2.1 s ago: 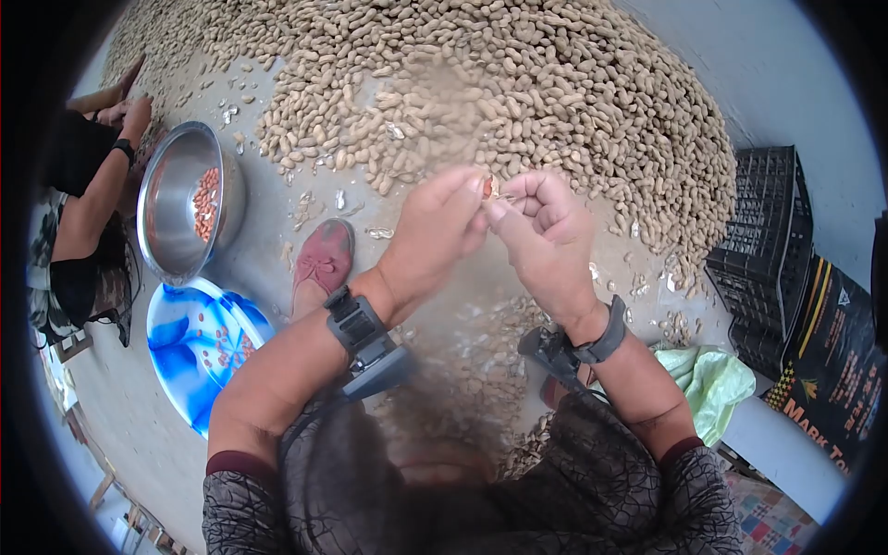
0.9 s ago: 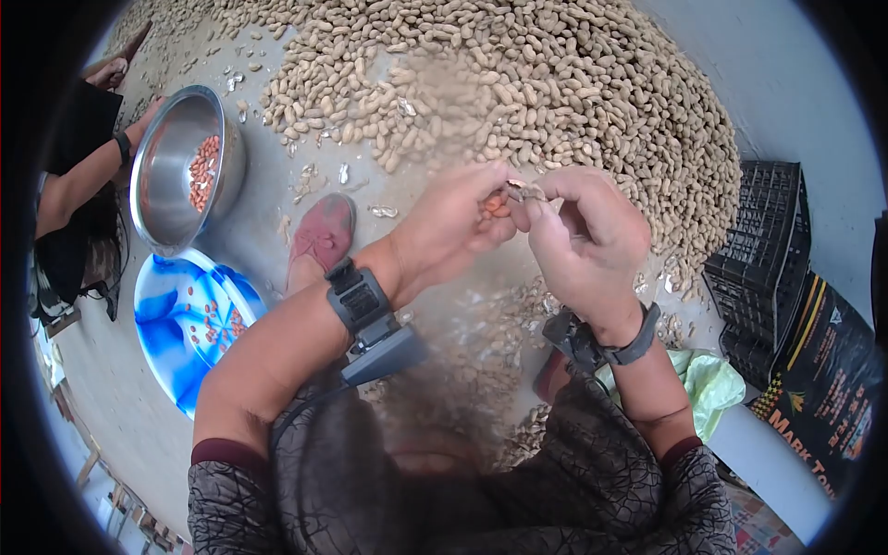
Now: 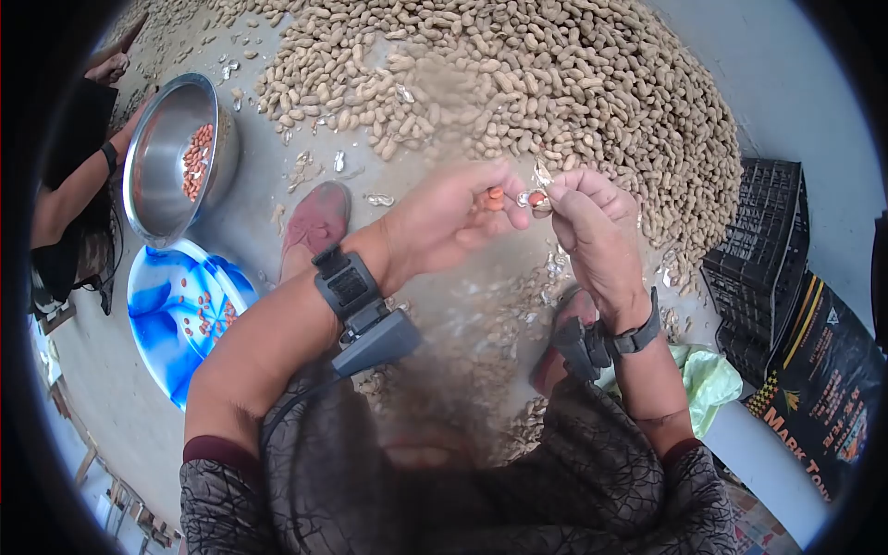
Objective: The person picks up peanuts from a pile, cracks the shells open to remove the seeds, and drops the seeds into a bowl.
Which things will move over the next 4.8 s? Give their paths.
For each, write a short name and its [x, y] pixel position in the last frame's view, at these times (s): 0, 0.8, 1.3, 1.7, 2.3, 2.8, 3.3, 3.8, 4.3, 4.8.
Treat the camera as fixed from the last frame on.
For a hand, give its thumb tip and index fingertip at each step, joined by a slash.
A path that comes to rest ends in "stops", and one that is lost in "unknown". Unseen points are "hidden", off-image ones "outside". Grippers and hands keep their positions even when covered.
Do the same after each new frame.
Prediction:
cracked peanut pod: [540, 200] [520, 198] [522, 187] [517, 182] [527, 201] [512, 203] [517, 202] [530, 211] [542, 219] [552, 227]
handful of red peanut seeds: [491, 200] hidden hidden [486, 182] [488, 180] hidden hidden hidden hidden hidden
left hand: [506, 160]/[524, 194] [510, 189]/[509, 205] [518, 180]/[515, 200] [508, 187]/[501, 192] [515, 191]/[502, 198] [504, 182]/[504, 190] [500, 178]/[514, 203] [229, 196]/[236, 213] [186, 265]/[194, 249] [626, 454]/[667, 387]
right hand: [558, 190]/[546, 191] [513, 204]/[519, 197] [530, 190]/[535, 196] [522, 192]/[525, 196] [548, 210]/[547, 210] [523, 206]/[520, 196] [511, 210]/[512, 194] [525, 242]/[528, 253] [542, 227]/[536, 249] [562, 221]/[538, 209]

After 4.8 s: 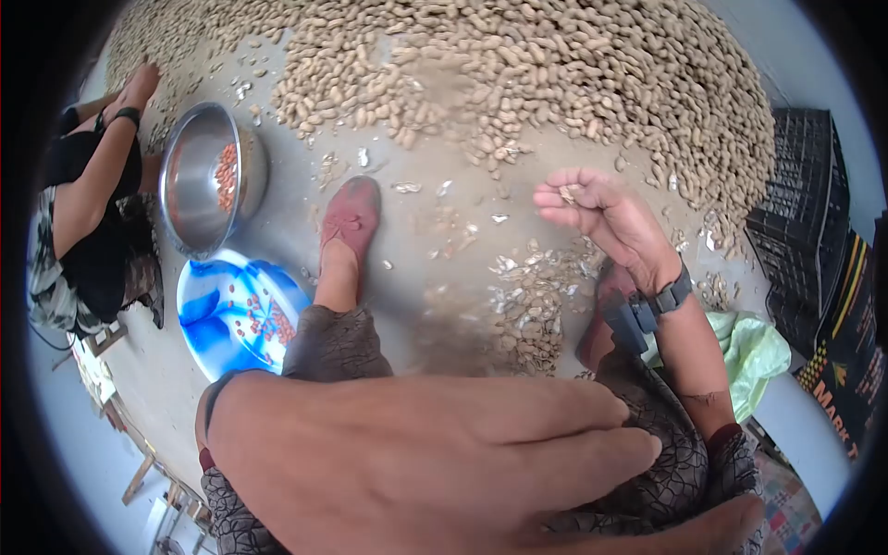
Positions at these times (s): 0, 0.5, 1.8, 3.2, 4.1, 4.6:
tan peanut pod: hidden hidden [503, 168] [531, 185] [538, 163] [538, 179]
left hand: [582, 439]/[643, 362] [450, 84]/[466, 77] [494, 193]/[507, 162] [535, 205]/[555, 177] [539, 204]/[559, 174] [538, 210]/[557, 189]
right hand: [578, 187]/[553, 178] [554, 213]/[540, 217] [522, 155]/[508, 172] [524, 197]/[499, 165] [529, 177]/[506, 161] [510, 192]/[510, 184]

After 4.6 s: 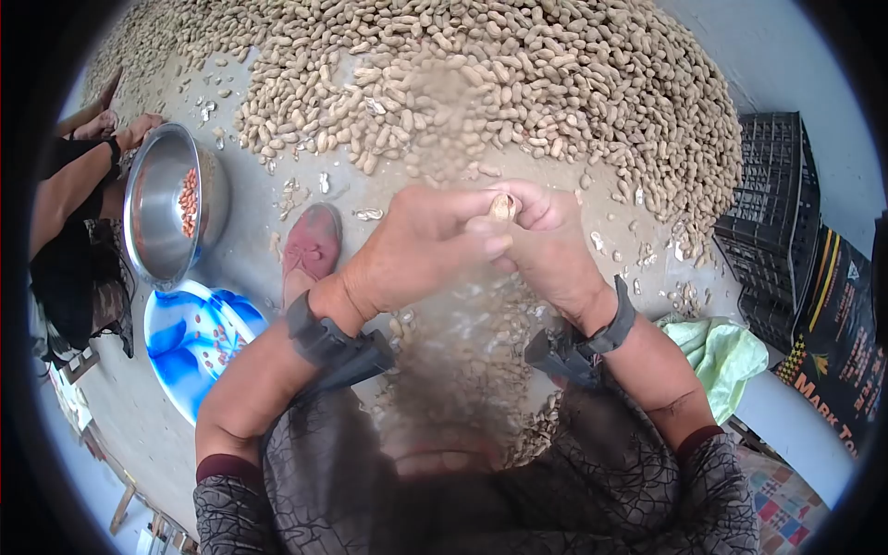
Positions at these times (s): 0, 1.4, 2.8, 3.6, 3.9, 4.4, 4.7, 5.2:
tan peanut pod: [502, 208] [443, 160] [431, 211] [445, 221] [462, 208] [460, 200] [466, 208] [469, 206]
left hand: [503, 243]/[522, 218] [445, 170]/[453, 154] [437, 179]/[465, 170] [437, 185]/[463, 208] [445, 206]/[472, 209] [456, 204]/[463, 201] [467, 214]/[468, 204] [465, 218]/[460, 217]
right hand: [473, 223]/[472, 214] [453, 167]/[453, 178] [462, 198]/[450, 189] [454, 237]/[458, 219] [475, 218]/[476, 222] [462, 211]/[460, 222] [475, 205]/[469, 217] [466, 207]/[466, 226]

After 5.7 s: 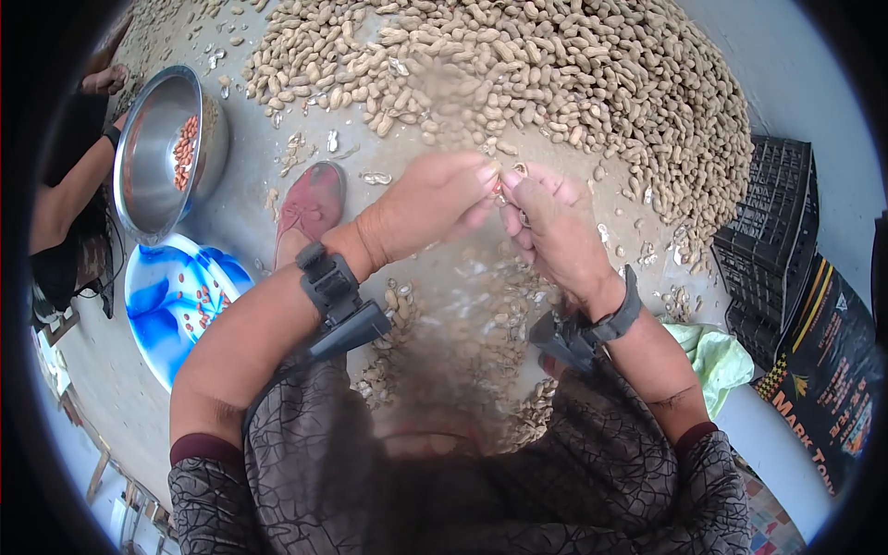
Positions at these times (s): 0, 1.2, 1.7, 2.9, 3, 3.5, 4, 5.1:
tan peanut pod: [508, 148] [508, 148] [508, 148] [508, 148] [508, 148] [507, 153] [476, 179] [518, 184]
left hand: [492, 175]/[487, 200] [462, 194]/[476, 209] [410, 169]/[429, 159] [484, 199]/[489, 182] [488, 198]/[492, 173] [405, 157]/[424, 157] [433, 169]/[445, 176] [523, 216]/[551, 187]
right hand: [511, 175]/[506, 200] [480, 211]/[486, 208] [466, 161]/[472, 149] [520, 172]/[502, 180] [514, 175]/[494, 183] [502, 164]/[512, 155] [482, 181]/[492, 183] [511, 189]/[483, 174]

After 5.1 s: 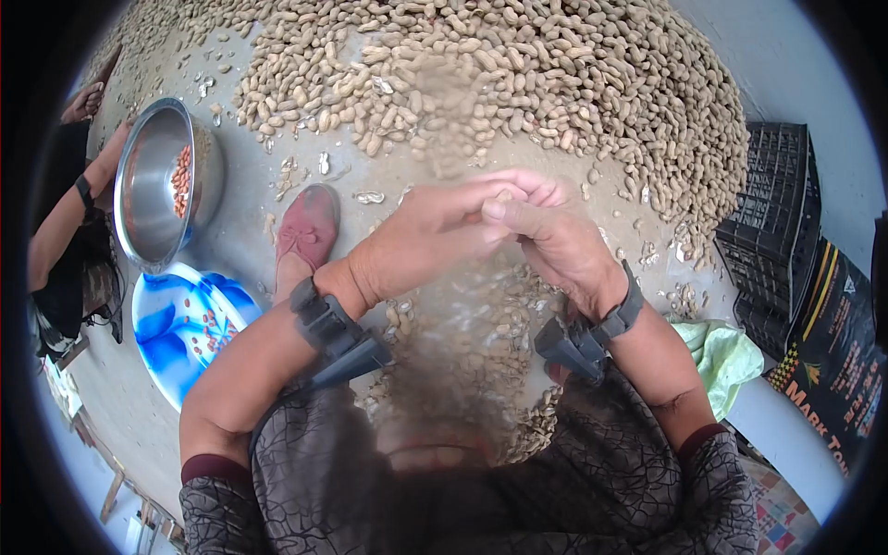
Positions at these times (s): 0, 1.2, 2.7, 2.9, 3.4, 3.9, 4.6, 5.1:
tan peanut pod: [501, 198] [464, 177] [481, 203] [492, 204] [497, 202] [523, 192] stops
left hand: [504, 232]/[533, 200] [474, 182]/[496, 196] [465, 202]/[477, 203] [487, 209]/[495, 208] [491, 215]/[520, 201] [507, 218]/[539, 192] [505, 218]/[532, 194] [517, 222]/[553, 198]
right hand: [489, 207]/[463, 192] [458, 205]/[447, 180] [498, 193]/[487, 193] [507, 188]/[497, 193] [487, 217]/[465, 178] [508, 196]/[476, 179] [501, 205]/[466, 187] [509, 191]/[477, 184]

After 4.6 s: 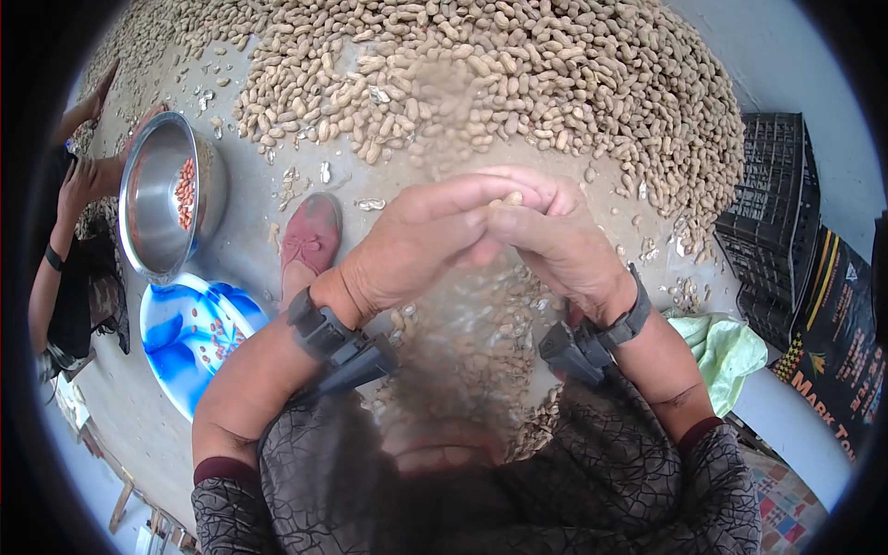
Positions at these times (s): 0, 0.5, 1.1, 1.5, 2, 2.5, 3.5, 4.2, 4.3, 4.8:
tan peanut pod: [511, 200] [514, 199] [517, 197] [469, 177] [503, 185] [568, 222] [702, 318] [688, 300] [686, 297] [675, 283]
left hand: [498, 221]/[524, 197] [508, 225]/[543, 199] [492, 227]/[518, 184] [467, 168]/[494, 167] [485, 177]/[495, 175] [548, 266]/[537, 268] [723, 315]/[691, 320] [663, 268]/[635, 296] [657, 271]/[634, 295] [676, 273]/[659, 299]
right hand: [493, 209]/[460, 193] [499, 195]/[470, 189] [496, 209]/[469, 196] [478, 207]/[472, 174] [489, 201]/[496, 197] [568, 282]/[577, 285] [695, 337]/[694, 324] [672, 305]/[675, 295] [679, 312]/[677, 302] [665, 312]/[667, 292]

